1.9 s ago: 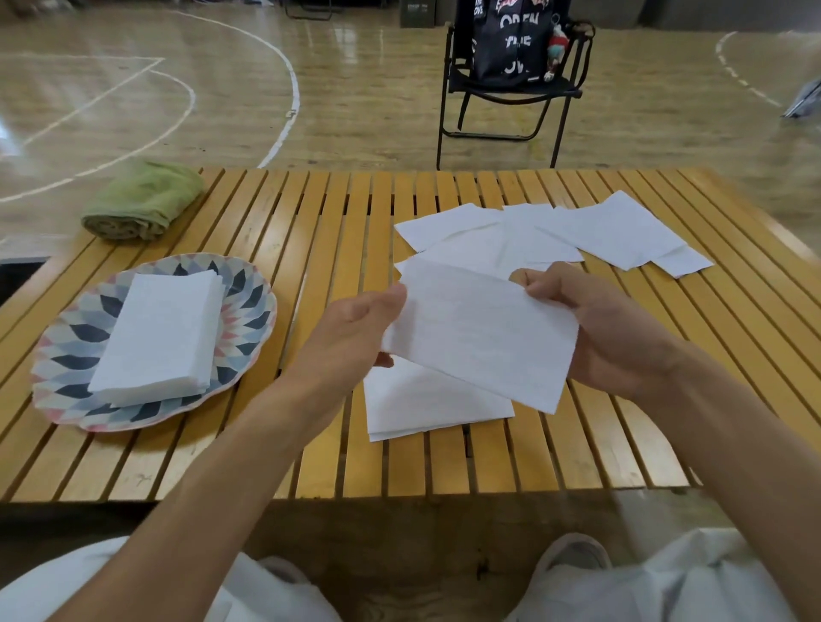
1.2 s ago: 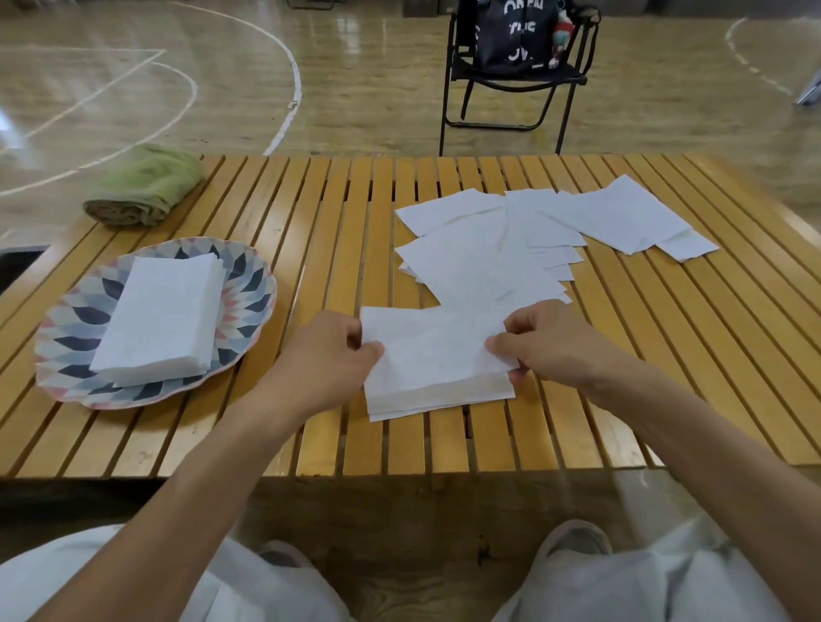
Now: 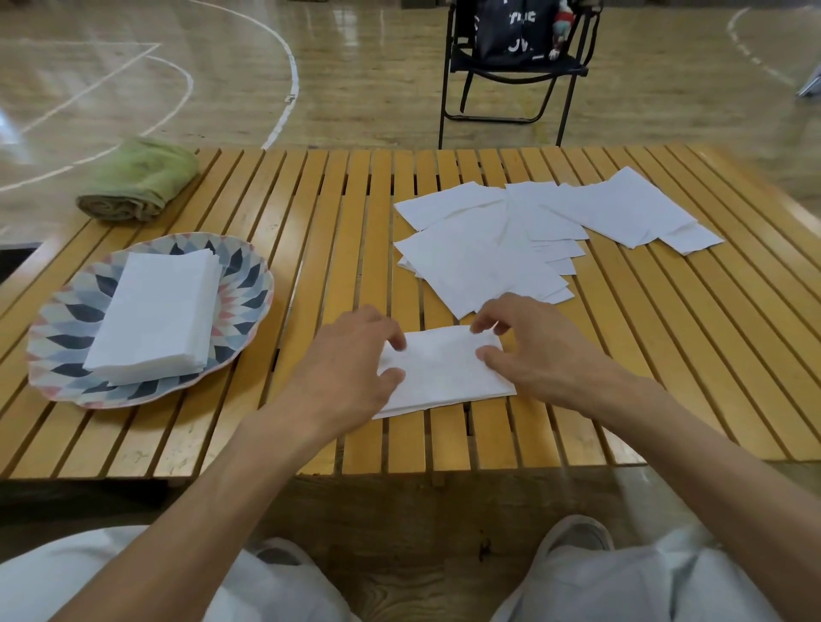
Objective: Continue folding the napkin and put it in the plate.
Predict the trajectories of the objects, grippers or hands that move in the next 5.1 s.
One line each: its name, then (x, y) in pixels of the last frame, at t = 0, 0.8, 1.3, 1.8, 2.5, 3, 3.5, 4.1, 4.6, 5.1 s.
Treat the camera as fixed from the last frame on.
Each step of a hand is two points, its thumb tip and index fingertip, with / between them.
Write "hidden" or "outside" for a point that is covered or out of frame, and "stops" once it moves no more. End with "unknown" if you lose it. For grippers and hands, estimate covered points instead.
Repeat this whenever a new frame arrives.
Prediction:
white paper napkin: (462, 267) (462, 267) (457, 273) (441, 251) (440, 275) (441, 301) (444, 298) (439, 292) (450, 303) (445, 335)
left hand: (406, 368)/(406, 337) (407, 378)/(422, 346) (408, 363)/(418, 333) (400, 326)/(372, 245) (393, 265)/(406, 249) (391, 271)/(398, 261) (378, 264)/(376, 235) (376, 263)/(372, 248) (383, 268)/(387, 274) (424, 300)/(424, 296)
right hand: (474, 348)/(471, 329) (440, 333)/(447, 314) (473, 306)/(466, 285) (477, 284)/(472, 271) (559, 210)/(510, 236) (497, 271)/(494, 235) (501, 265)/(498, 244) (515, 257)/(513, 256) (495, 285)/(489, 257) (482, 293)/(471, 298)

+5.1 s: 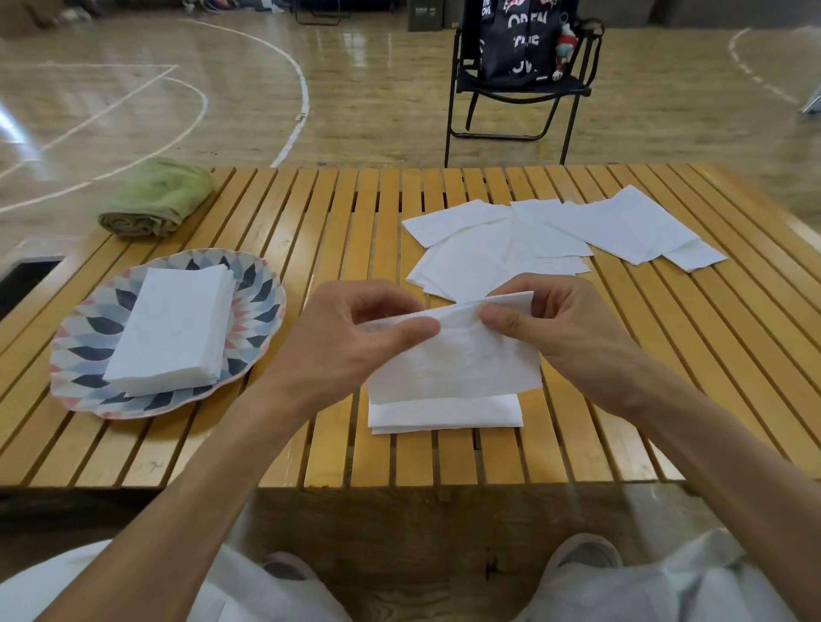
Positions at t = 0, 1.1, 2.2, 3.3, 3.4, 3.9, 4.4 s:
white paper napkin: (454, 351) (448, 365) (450, 391) (456, 384) stops
white paper napkin: (472, 272) (472, 272) (472, 272) (472, 272) (498, 289) (445, 329) (433, 309)
left hand: (434, 317)/(433, 313) (389, 325)/(383, 306) (392, 356)/(392, 319) (420, 389)/(427, 349) (420, 388)/(427, 348) (428, 323)/(433, 331) (378, 308)/(390, 297)
right hand: (490, 310)/(478, 315) (495, 333)/(497, 322) (503, 360)/(508, 335) (480, 345)/(489, 325) (482, 345)/(493, 327) (494, 322)/(477, 323) (512, 293)/(505, 273)

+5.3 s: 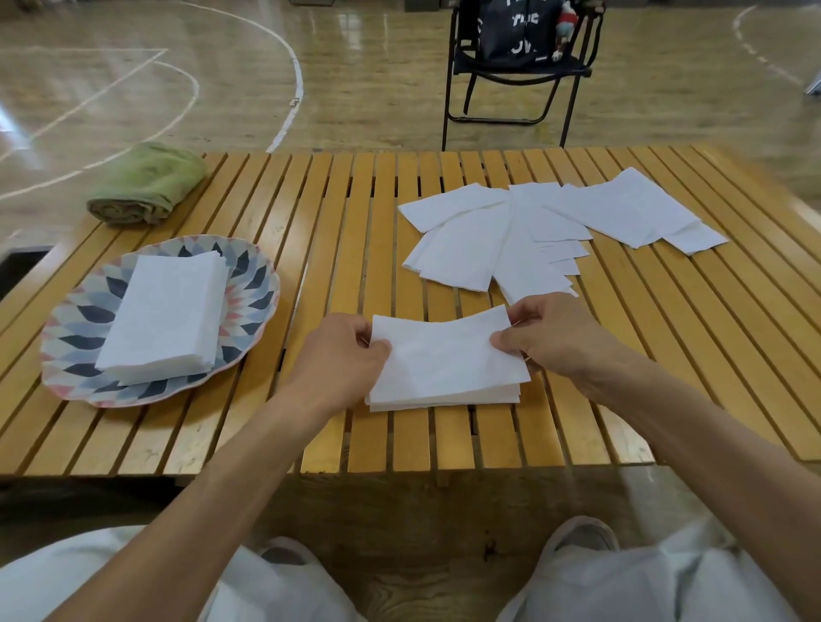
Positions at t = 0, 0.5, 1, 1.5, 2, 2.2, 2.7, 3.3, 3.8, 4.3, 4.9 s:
stack of folded white napkins: (449, 399) (450, 386) (450, 374) (448, 371) (445, 292) (445, 301) (442, 297) (443, 299) (429, 249) (187, 254) (154, 292)
left hand: (384, 333)/(386, 337) (381, 343)/(375, 351) (403, 359)/(420, 320) (432, 346)/(444, 339) (429, 302)/(432, 263) (417, 309)/(417, 279) (415, 299)/(415, 273) (407, 309)/(408, 302) (380, 251)/(385, 249) (140, 233)/(142, 224) (113, 278)/(111, 265)
right hand: (490, 333)/(495, 324) (488, 349)/(497, 339) (476, 362)/(466, 317) (463, 340)/(461, 327) (464, 293)/(458, 281) (467, 302)/(460, 296) (476, 292)/(471, 294) (477, 299)/(472, 307) (471, 240)/(468, 254) (247, 251)/(251, 264) (204, 278)/(215, 266)

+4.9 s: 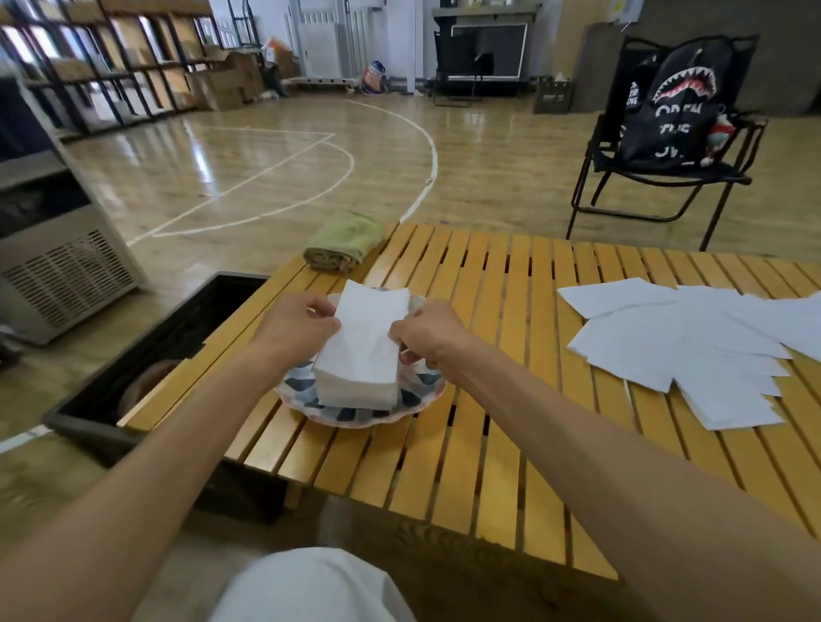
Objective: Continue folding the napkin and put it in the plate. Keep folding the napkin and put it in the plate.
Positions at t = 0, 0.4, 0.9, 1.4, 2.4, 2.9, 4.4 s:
stack of folded white napkins: (363, 333) (361, 342) (365, 346) stops
white paper napkin: hidden hidden hidden hidden (629, 344) (629, 344) (698, 441)
left hand: (336, 316)/(337, 305) (334, 330)/(331, 316) (353, 319)/(360, 295) (354, 341)/(354, 311) (359, 345)/(360, 305) (583, 385)/(581, 356) (563, 454)/(593, 453)
right hand: (401, 329)/(405, 320) (392, 339)/(397, 336) (379, 317)/(385, 289) (372, 343)/(389, 308) (365, 336)/(396, 305) (624, 399)/(632, 389) (724, 431)/(724, 414)

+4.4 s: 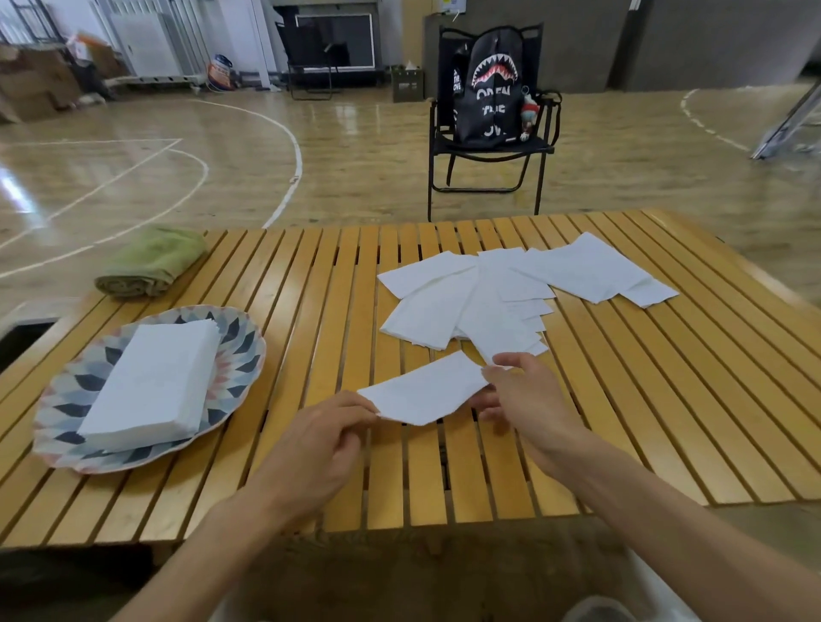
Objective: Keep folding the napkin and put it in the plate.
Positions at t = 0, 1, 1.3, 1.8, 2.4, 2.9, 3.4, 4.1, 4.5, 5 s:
white paper napkin: (427, 389) (405, 428) (405, 428) (405, 428) (405, 428) (405, 428) (405, 428) hidden hidden hidden
white paper napkin: (430, 312) (425, 312) (430, 314) (439, 321) (420, 365) (424, 374) (427, 397) (428, 423) (430, 427) (426, 433)
left hand: (359, 428)/(386, 419) (394, 434)/(409, 416) (397, 433)/(410, 414) (401, 430)/(412, 423) (416, 402)/(409, 347) (369, 383)/(408, 387) (381, 402)/(388, 385) (382, 409)/(388, 407) (382, 417)/(386, 418) (381, 426)/(385, 420)
right hand: (490, 369)/(493, 354) (441, 340)/(456, 339) (462, 334)/(466, 347) (469, 329)/(455, 332) (431, 367)/(420, 380) (470, 367)/(470, 362) (493, 394)/(489, 396) (487, 418)/(494, 415) stops

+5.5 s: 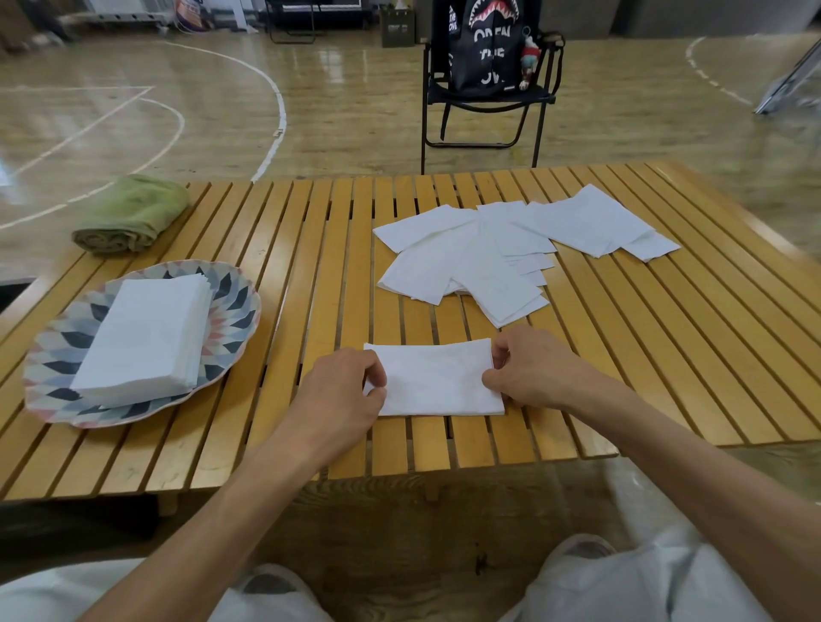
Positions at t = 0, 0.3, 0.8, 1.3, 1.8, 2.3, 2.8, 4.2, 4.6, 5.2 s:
white paper napkin: (496, 283) (496, 283) (496, 283) (494, 279) (477, 273) (478, 311) (431, 332) (432, 376) (429, 378) (438, 378)
left hand: (384, 382)/(387, 378) (382, 378)/(383, 354) (403, 397)/(413, 364) (402, 393)/(411, 360) (401, 391)/(410, 359) (410, 352)/(380, 298) (389, 327)/(392, 313) (374, 361)/(370, 384) (373, 370)/(358, 351) (385, 384)/(396, 361)
right hand: (484, 375)/(495, 375) (485, 366)/(496, 344) (480, 342)/(481, 311) (481, 343)/(494, 310) (526, 282)/(516, 268) (509, 287)/(501, 288) (483, 316)/(471, 309) (498, 350)/(492, 353) (488, 355)/(494, 341) (485, 334)/(481, 320)

